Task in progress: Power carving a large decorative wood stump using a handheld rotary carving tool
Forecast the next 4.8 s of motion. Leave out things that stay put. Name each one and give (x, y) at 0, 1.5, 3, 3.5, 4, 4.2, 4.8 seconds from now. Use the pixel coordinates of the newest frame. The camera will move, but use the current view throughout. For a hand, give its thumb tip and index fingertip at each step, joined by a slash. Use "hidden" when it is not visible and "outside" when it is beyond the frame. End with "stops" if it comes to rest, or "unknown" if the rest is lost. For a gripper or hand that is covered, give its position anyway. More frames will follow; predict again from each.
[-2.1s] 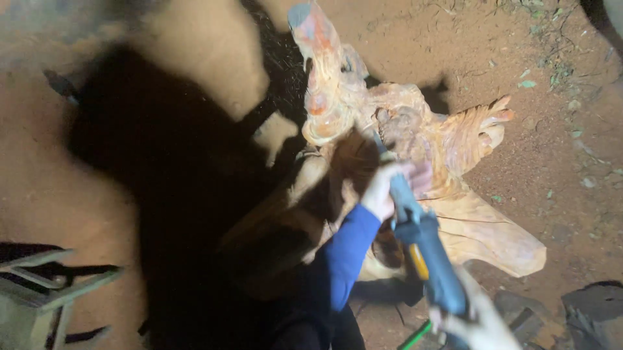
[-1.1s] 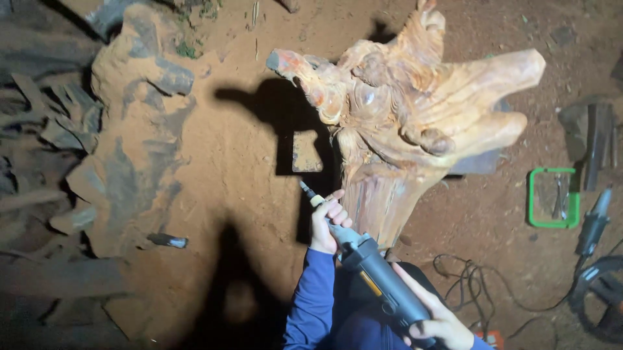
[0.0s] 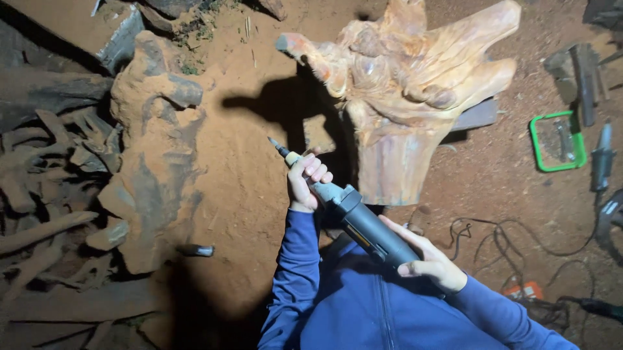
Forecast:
dark blue-gray rotary carving tool: (349, 206) (317, 137) (312, 132) (313, 131) (316, 120) (323, 119) (338, 119)
left hand: (313, 156)/(317, 151) (320, 100)/(330, 92) (318, 98)/(331, 87) (317, 97)/(330, 86) (320, 86)/(330, 82) (323, 85)/(331, 82) (330, 85)/(334, 85)
right hand: (400, 274)/(379, 217) (310, 176)/(320, 160) (301, 168)/(315, 153) (301, 169)/(315, 154) (306, 154)/(316, 147) (316, 150)/(325, 142) (339, 151)/(346, 139)

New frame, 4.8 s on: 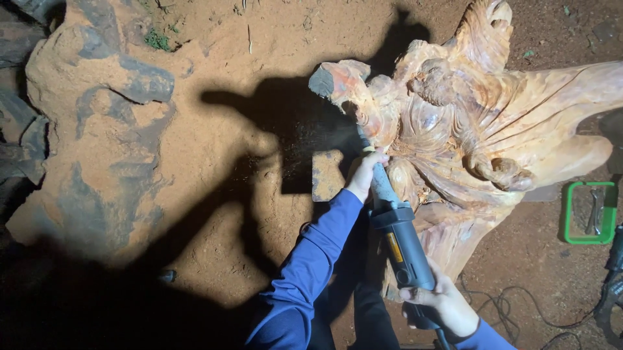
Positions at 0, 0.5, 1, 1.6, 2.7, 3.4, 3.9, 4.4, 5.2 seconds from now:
dark blue-gray rotary carving tool: (393, 218) (428, 206) (432, 200) (430, 202) (414, 216) (407, 219) (406, 219) (390, 214) (390, 216)
left hand: (386, 157)/(385, 147) (414, 145)/(409, 154) (413, 145)/(406, 155) (410, 146)/(407, 155) (401, 158)/(398, 152) (397, 161)/(395, 144) (396, 162)/(395, 143) (382, 160)/(389, 145) (383, 164)/(389, 145)
right hand: (402, 293)/(405, 256) (447, 276)/(446, 234) (459, 272)/(453, 229) (454, 276)/(451, 232) (422, 286)/(428, 244) (407, 284)/(419, 241) (408, 281)/(421, 240) (387, 275)/(403, 239) (388, 277)/(402, 242)

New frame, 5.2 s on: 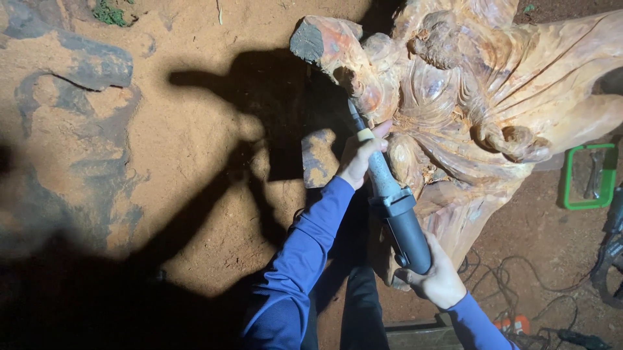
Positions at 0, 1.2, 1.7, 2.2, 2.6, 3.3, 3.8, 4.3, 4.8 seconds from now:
dark blue-gray rotary carving tool: (394, 204) (423, 185) (421, 185) (407, 190) (415, 195) (401, 235) (376, 215) (401, 234) (383, 213)
left hand: (385, 145)/(390, 122) (400, 120)/(393, 98) (395, 122)/(394, 98) (390, 126)/(394, 100) (397, 131)/(393, 101) (396, 168)/(391, 147) (378, 148)/(383, 135) (405, 161)/(403, 145) (380, 147)/(383, 135)
right hand: (396, 272)/(408, 232) (438, 249)/(441, 206) (437, 252)/(439, 206) (418, 262)/(423, 219) (427, 262)/(434, 214) (407, 311)/(410, 270) (372, 292)/(377, 254) (399, 320)/(399, 274) (385, 288)/(390, 252)

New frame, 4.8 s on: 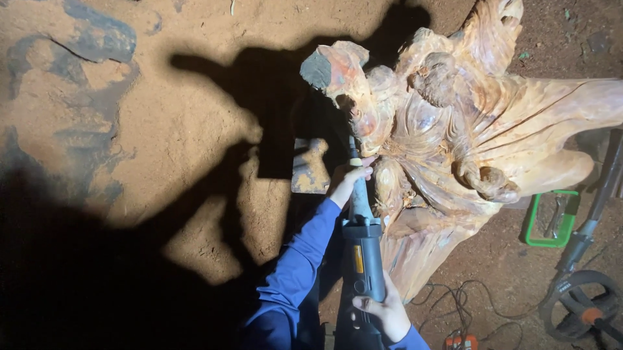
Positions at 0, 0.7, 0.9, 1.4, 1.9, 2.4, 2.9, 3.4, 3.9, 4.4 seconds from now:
dark blue-gray rotary carving tool: (362, 231) (365, 231) (368, 234) (407, 248) (419, 228) (416, 223) (416, 226) (434, 216) (425, 213) (424, 209)
left hand: (369, 170)/(373, 158) (371, 170)/(375, 159) (373, 172)/(376, 158) (406, 187)/(408, 176) (401, 177)/(397, 160) (400, 173)/(399, 161) (400, 175)/(394, 161) (409, 170)/(402, 154) (401, 164)/(399, 154) (399, 160)/(397, 149)
right hand: (354, 302)/(363, 268) (357, 302)/(366, 265) (360, 303)/(369, 264) (409, 321)/(415, 281) (430, 289)/(434, 246) (430, 285)/(430, 242) (429, 287)/(430, 244) (457, 270)/(454, 228) (443, 267)/(445, 228) (442, 265)/(444, 225)

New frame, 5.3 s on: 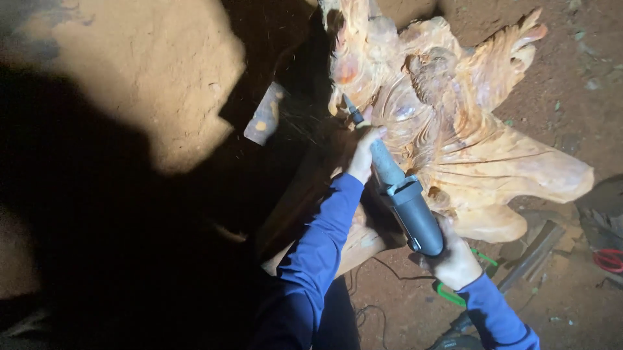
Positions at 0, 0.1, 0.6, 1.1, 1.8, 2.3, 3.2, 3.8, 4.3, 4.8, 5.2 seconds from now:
dark blue-gray rotary carving tool: (403, 192) (404, 192) (404, 188) (401, 191) (378, 216) (371, 205) (367, 208) (364, 206) (357, 208) (352, 225) (339, 283)
left hand: (382, 130)/(370, 109) (381, 127)/(369, 106) (379, 128)/(370, 105) (378, 134)/(369, 112) (379, 155)/(375, 157) (373, 149)/(373, 151) (367, 150)/(364, 152) (363, 147)/(366, 147) (360, 145)/(358, 140) (363, 164)/(374, 159) (337, 221)/(337, 216)
right hand: (410, 260)/(422, 219) (412, 257)/(422, 217) (415, 252)/(425, 208) (415, 251)/(421, 209) (383, 287)/(383, 258) (370, 277)/(375, 246) (371, 277)/(377, 239) (367, 273)/(375, 236) (358, 277)/(365, 239) (338, 287)/(361, 244) (365, 327)/(374, 275)

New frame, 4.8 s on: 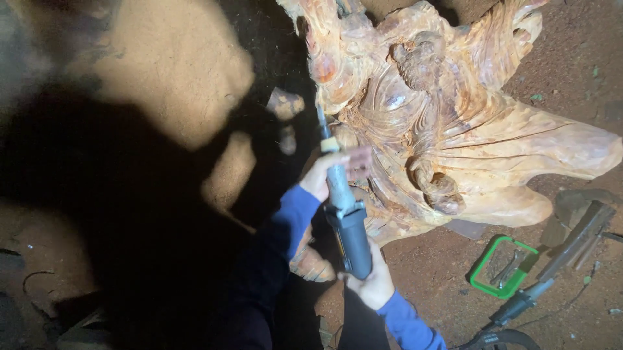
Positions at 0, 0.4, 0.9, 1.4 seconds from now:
dark blue-gray rotary carving tool: (347, 216) (335, 271) (316, 312) outside
left hand: (348, 157)/(361, 151) (327, 213)/(328, 209) (281, 256)/(285, 248) (208, 319)/(215, 308)
right hand: (339, 275)/(361, 234) (364, 312)/(374, 263) (314, 269)/(316, 248) unknown

